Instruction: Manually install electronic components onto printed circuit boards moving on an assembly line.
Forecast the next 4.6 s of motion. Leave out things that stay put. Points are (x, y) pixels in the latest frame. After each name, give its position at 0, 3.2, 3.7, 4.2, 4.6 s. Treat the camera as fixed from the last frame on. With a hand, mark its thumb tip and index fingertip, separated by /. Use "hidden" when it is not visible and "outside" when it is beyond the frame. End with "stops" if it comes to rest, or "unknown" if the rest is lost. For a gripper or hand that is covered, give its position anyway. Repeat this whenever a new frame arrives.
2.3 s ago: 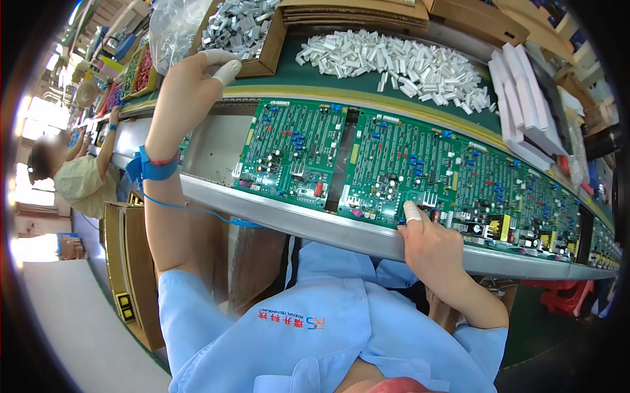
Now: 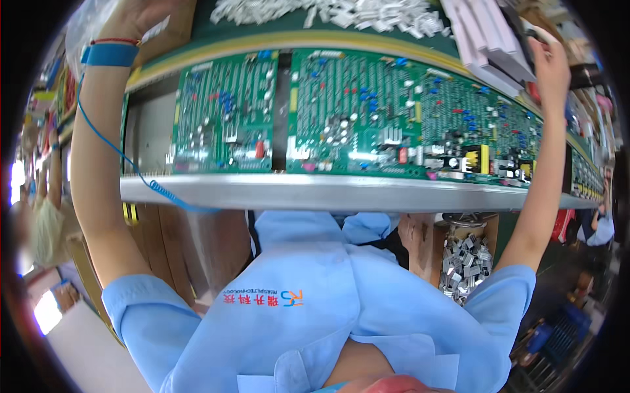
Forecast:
left hand: outside (288, 133)/(293, 120) (134, 141)/(160, 124) (140, 165)/(137, 143) (145, 166)/(147, 153)

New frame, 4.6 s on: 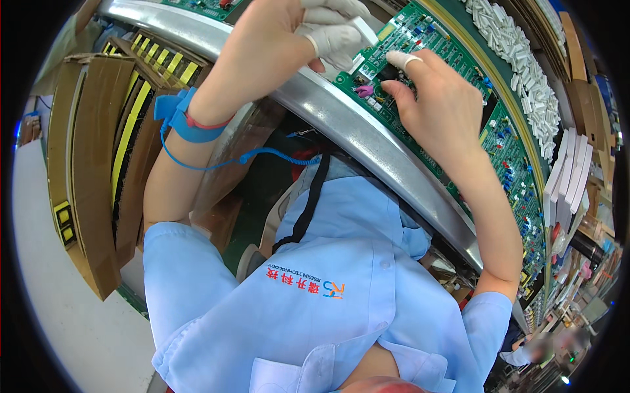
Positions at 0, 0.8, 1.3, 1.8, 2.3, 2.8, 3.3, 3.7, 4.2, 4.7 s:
black cylindrical capacitor: hidden hidden hidden hidden hidden hidden hidden hidden (590, 173) (522, 223)
left hand: (362, 35)/(367, 25) (410, 120)/(416, 110) (396, 102)/(410, 95) outside outside outside outside outside outside (511, 57)/(522, 59)
right hand: (395, 80)/(403, 63) (515, 153)/(524, 130) (526, 153)/(535, 133) (567, 131)/(575, 116) (581, 78)/(584, 73) (565, 56)/(565, 53) (573, 61)/(573, 58) unknown

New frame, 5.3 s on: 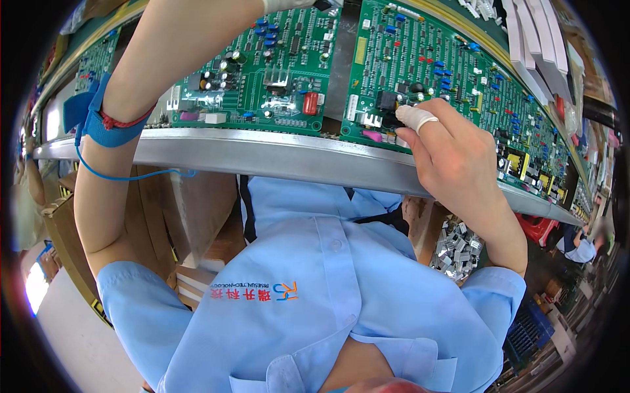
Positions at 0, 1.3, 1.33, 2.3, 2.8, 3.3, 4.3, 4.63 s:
black cylindrical capacitor: hidden hidden hidden (503, 91) (441, 18) (218, 86) (207, 102) (212, 99)
small silver heatsink with transistor: (323, 5) (392, 103) (393, 102) (385, 104) stops
left hand: outside (354, 108)/(377, 95) (353, 109)/(377, 96) unknown
right hand: (407, 134)/(405, 114) (487, 121)/(473, 98) (486, 121)/(473, 99) (501, 92)/(484, 65) outside/(417, 21) (247, 90)/(235, 71) (229, 99)/(215, 88) (237, 79)/(214, 63)

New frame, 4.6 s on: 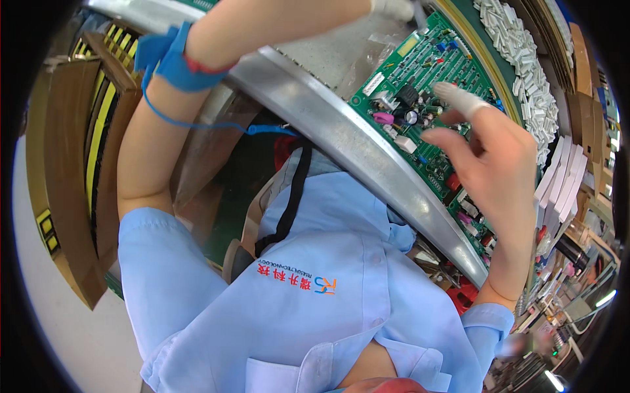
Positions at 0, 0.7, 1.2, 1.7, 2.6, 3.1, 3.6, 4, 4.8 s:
yellow and black transformer: (51, 242) (51, 242) (51, 242) (51, 242) (35, 224) (29, 215) hidden (479, 191) (472, 206)
small silver heatsink with transistor: (418, 17) (390, 89) (394, 92) (398, 95) (398, 95) (398, 95) (398, 95) hidden hidden
wide finned aluminium heatsink: hidden hidden hidden hidden hidden hidden (440, 283) (433, 280) (451, 295)
left hand: (413, 9)/outside (383, 80)/(448, 67) (374, 72)/(443, 75) unknown
right hand: (443, 130)/(443, 103) (491, 179)/(502, 154) (495, 177)/(501, 153) (520, 177)/(522, 156) (447, 288)/(450, 288) (433, 266)/(439, 267) (435, 277)/(435, 277) (435, 279)/(436, 278) (447, 297)/(452, 296)

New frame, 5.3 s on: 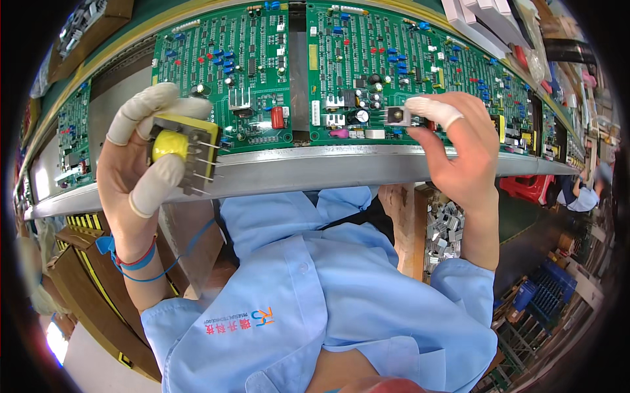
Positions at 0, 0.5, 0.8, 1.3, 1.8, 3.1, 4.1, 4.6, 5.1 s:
yellow and black transformer: (183, 151) (189, 147) (227, 121) (388, 70) (383, 94) (425, 106) (425, 106) hidden hidden
yellow and black transformer: hidden hidden hidden hidden hidden hidden (125, 345) (128, 348) (126, 361)
wide finned aluminium heatsink: (398, 116) (382, 111) (387, 117) (422, 123) hidden hidden hidden hidden hidden
wide finned aluminium heatsink: hidden hidden hidden hidden hidden hidden (523, 127) (301, 124) (213, 126)
left hand: (174, 165)/(169, 90) (177, 158)/(181, 104) (229, 172)/(216, 76) (409, 102)/(413, 2) (383, 107)/(437, 64) (404, 123)/(431, 72) (124, 348)/(114, 347) (128, 352)/(121, 350) (118, 354)/(115, 356)
right hand: (420, 128)/(416, 106) (404, 126)/(395, 108) (402, 137)/(395, 116) (524, 172)/(532, 165) (454, 195)/(461, 193) (440, 134)/(450, 124) (535, 140)/(527, 103) (313, 87)/(287, 87) (238, 114)/(210, 104)

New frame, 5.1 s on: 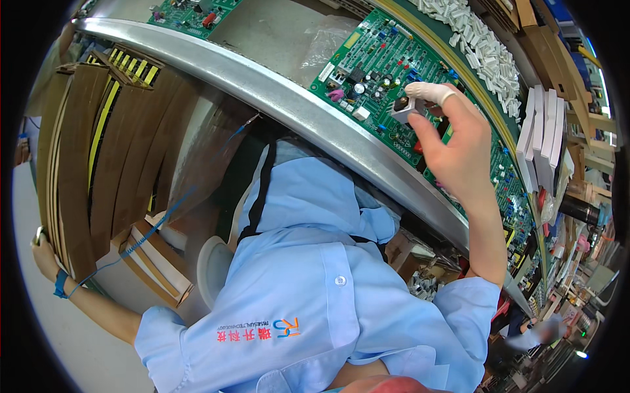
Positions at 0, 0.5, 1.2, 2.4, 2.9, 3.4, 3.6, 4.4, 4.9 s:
yellow and black transformer: (40, 237) (39, 189) (300, 75) (414, 115) (407, 118) hidden hidden hidden hidden
wide finned aluminium heatsink: (404, 108) (378, 103) (382, 107) hidden hidden hidden hidden hidden hidden
green circuit board: (384, 84) (384, 84) (384, 84) (384, 84) (384, 84) (384, 84) (384, 84) (396, 91) (419, 98)
green circuit board: (192, 14) (192, 14) (192, 14) (192, 14) (192, 14) (192, 14) (192, 14) (192, 14) (227, 3)
left hand: (39, 225)/(34, 223) (27, 213)/(30, 178) (300, 106)/(311, 40) (390, 116)/(463, 102) (402, 109)/(431, 83) (401, 121)/(429, 94) (396, 120)/(426, 102) outside outside
right hand: (415, 117)/(413, 95) (390, 117)/(387, 93) (423, 123)/(428, 86) (502, 127)/(513, 114) (498, 134)/(509, 119) (490, 131)/(500, 112) (489, 126)/(498, 107) (379, 96)/(375, 49) (319, 88)/(342, 82)

